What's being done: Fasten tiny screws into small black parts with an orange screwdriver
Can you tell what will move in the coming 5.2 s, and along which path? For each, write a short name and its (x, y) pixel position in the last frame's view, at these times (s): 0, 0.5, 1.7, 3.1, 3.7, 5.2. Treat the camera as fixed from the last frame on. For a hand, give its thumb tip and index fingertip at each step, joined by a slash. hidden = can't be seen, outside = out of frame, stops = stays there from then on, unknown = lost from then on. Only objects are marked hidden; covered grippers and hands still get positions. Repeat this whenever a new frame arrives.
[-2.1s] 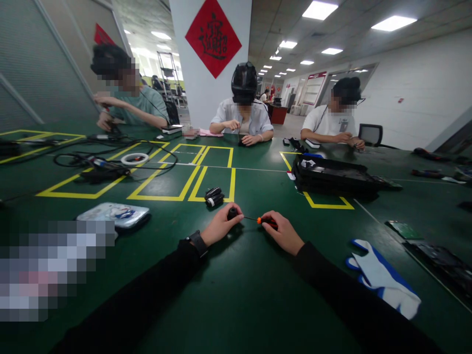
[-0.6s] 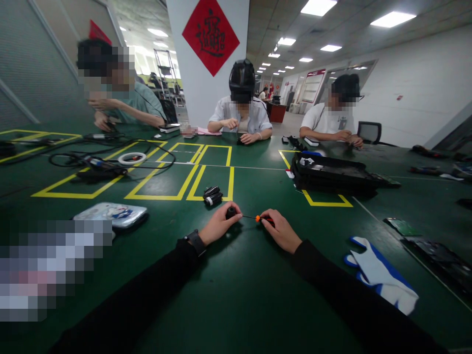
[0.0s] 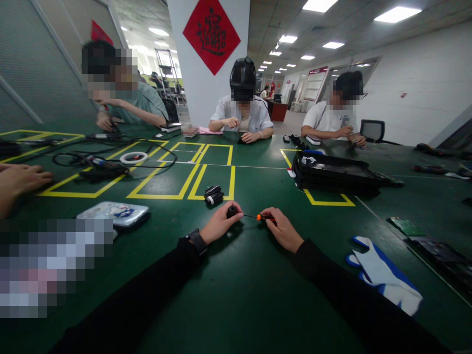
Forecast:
left hand: (243, 214)/(242, 213) (242, 214)/(242, 213) (240, 216)/(240, 212) (244, 216)/(242, 213) (234, 207)/(233, 205) (239, 211)/(238, 210)
right hand: (270, 220)/(262, 216) (268, 220)/(263, 211) (265, 221)/(260, 219) (267, 218)/(263, 221) (256, 219)/(252, 214) (265, 224)/(263, 218)

